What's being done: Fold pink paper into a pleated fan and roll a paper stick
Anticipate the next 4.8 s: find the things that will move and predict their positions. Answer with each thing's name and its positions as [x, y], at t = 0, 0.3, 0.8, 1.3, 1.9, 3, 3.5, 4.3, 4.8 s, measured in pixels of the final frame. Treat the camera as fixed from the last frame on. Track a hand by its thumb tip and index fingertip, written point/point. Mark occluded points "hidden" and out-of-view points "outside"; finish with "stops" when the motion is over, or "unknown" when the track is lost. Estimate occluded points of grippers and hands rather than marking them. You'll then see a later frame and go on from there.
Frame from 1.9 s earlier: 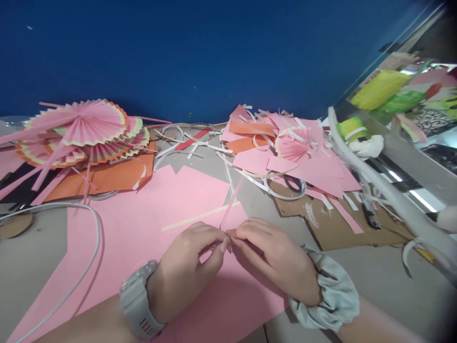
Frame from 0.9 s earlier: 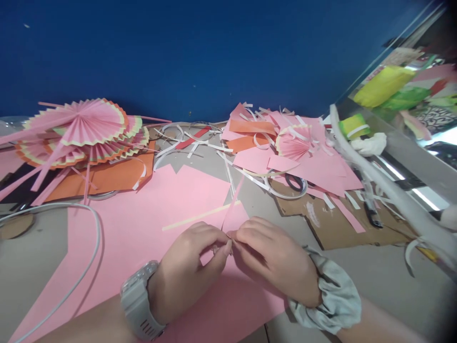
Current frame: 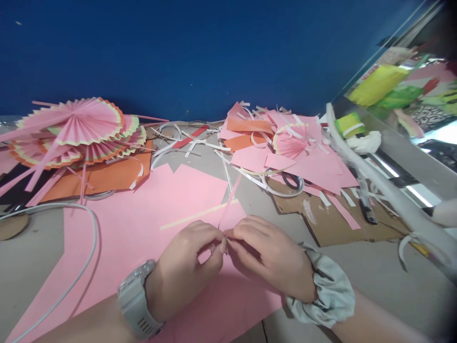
narrow pink paper strip: [230, 201] [230, 202] [230, 202] [230, 202] [230, 202] [241, 222] [258, 175] [301, 181] [272, 243]
white tape backing strip: hidden hidden hidden hidden hidden [224, 230] [159, 156] hidden hidden
left hand: [220, 244]/[225, 255] [220, 245]/[224, 255] [219, 247]/[224, 256] [218, 248]/[224, 258] [222, 246]/[226, 254] [216, 237]/[222, 256] [99, 160]/[85, 166] [173, 106]/[187, 108] [269, 275]/[280, 283]
right hand: [235, 243]/[227, 244] [235, 242]/[229, 247] [235, 242]/[226, 244] [235, 241]/[228, 246] [236, 242]/[232, 248] [251, 224]/[249, 231] [306, 186]/[313, 189] [337, 186]/[338, 188] [274, 304]/[264, 300]

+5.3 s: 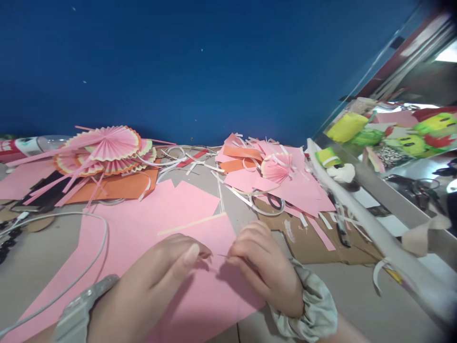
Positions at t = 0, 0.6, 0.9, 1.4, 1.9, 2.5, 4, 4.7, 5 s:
narrow pink paper strip: [224, 256] [242, 247] [209, 252] [207, 244] [202, 242] [206, 241] [202, 241] stops
pink paper sheet with yellow edge: [211, 283] [240, 289] [236, 298] [211, 281] stops
left hand: [193, 254]/[209, 256] [207, 318]/[222, 282] [189, 338]/[206, 262] [185, 331]/[202, 258] [189, 334]/[201, 258] outside/[198, 253] unknown
right hand: [235, 256]/[233, 262] [261, 242]/[271, 254] [216, 242]/[225, 251] [214, 239]/[220, 248] [212, 235]/[216, 243] [215, 235]/[218, 242] [209, 235]/[211, 243] stops

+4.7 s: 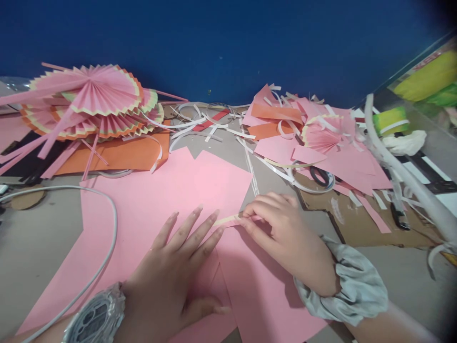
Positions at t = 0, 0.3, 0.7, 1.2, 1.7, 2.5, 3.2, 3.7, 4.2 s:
left hand: [225, 303]/[225, 228] [222, 297]/[224, 227] [223, 295]/[222, 227] [221, 293]/[219, 226] [222, 291]/[219, 224] [225, 297]/[218, 225] [225, 298]/[224, 228] [228, 294]/[223, 224] [230, 293]/[220, 224]

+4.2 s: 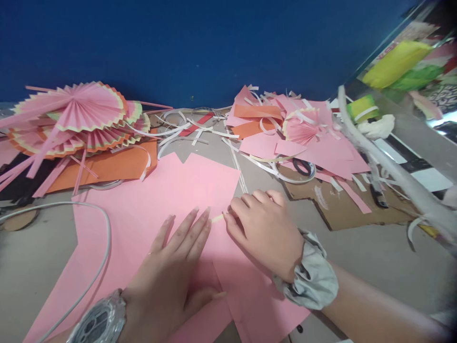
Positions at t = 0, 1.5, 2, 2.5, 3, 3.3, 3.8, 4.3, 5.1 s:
left hand: [224, 288]/[211, 223] [224, 325]/[227, 241] [225, 319]/[226, 240] [225, 312]/[226, 241] [224, 312]/[226, 242] [222, 305]/[228, 245] [220, 298]/[230, 247] [225, 302]/[221, 260] [228, 336]/[231, 247]
right hand: [231, 211]/[237, 216] [236, 219]/[246, 225] [234, 217]/[238, 223] [237, 216]/[241, 220] [239, 215]/[243, 220] [239, 216]/[241, 221] [240, 216]/[242, 221] [243, 213]/[249, 219] [236, 216]/[239, 219]

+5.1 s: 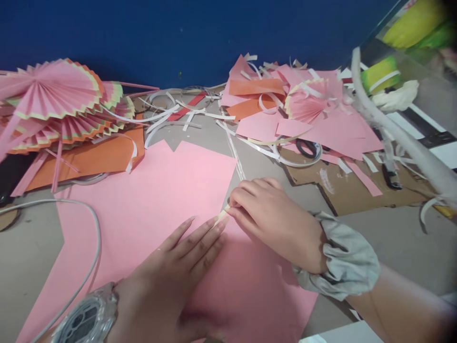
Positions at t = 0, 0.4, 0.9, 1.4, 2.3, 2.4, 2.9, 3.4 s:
pink paper sheet with yellow edge: [251, 277] [251, 277] [251, 277] [251, 277] [251, 277] [251, 277] [251, 288] [243, 291]
left hand: [225, 331]/[227, 240] [224, 333]/[226, 242] [222, 320]/[220, 251] [227, 311]/[226, 237] [223, 313]/[227, 237] [223, 314]/[225, 238] [217, 315]/[217, 260] [223, 309]/[225, 239]
right hand: [231, 207]/[236, 211] [231, 207]/[234, 210] [235, 204]/[242, 208] [235, 203]/[243, 210] [235, 204]/[240, 209] [237, 204]/[240, 207] [228, 212]/[230, 217] [221, 214]/[225, 220]

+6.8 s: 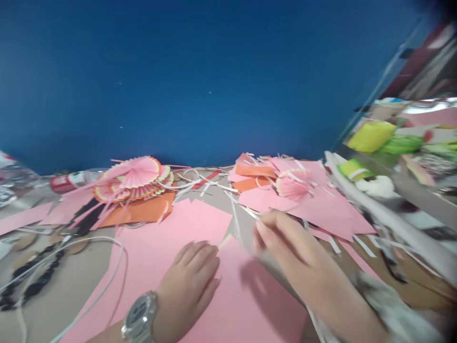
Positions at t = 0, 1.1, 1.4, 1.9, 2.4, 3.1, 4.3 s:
pink paper sheet with yellow edge: [239, 300] [217, 283] [218, 278] [223, 280] [242, 279] [248, 265] [231, 324]
left hand: [215, 277]/[222, 264] [212, 279]/[216, 256] [224, 313]/[223, 257] [232, 336]/[228, 272] [217, 293]/[218, 250] [227, 328]/[245, 309] [200, 252]/[208, 232]

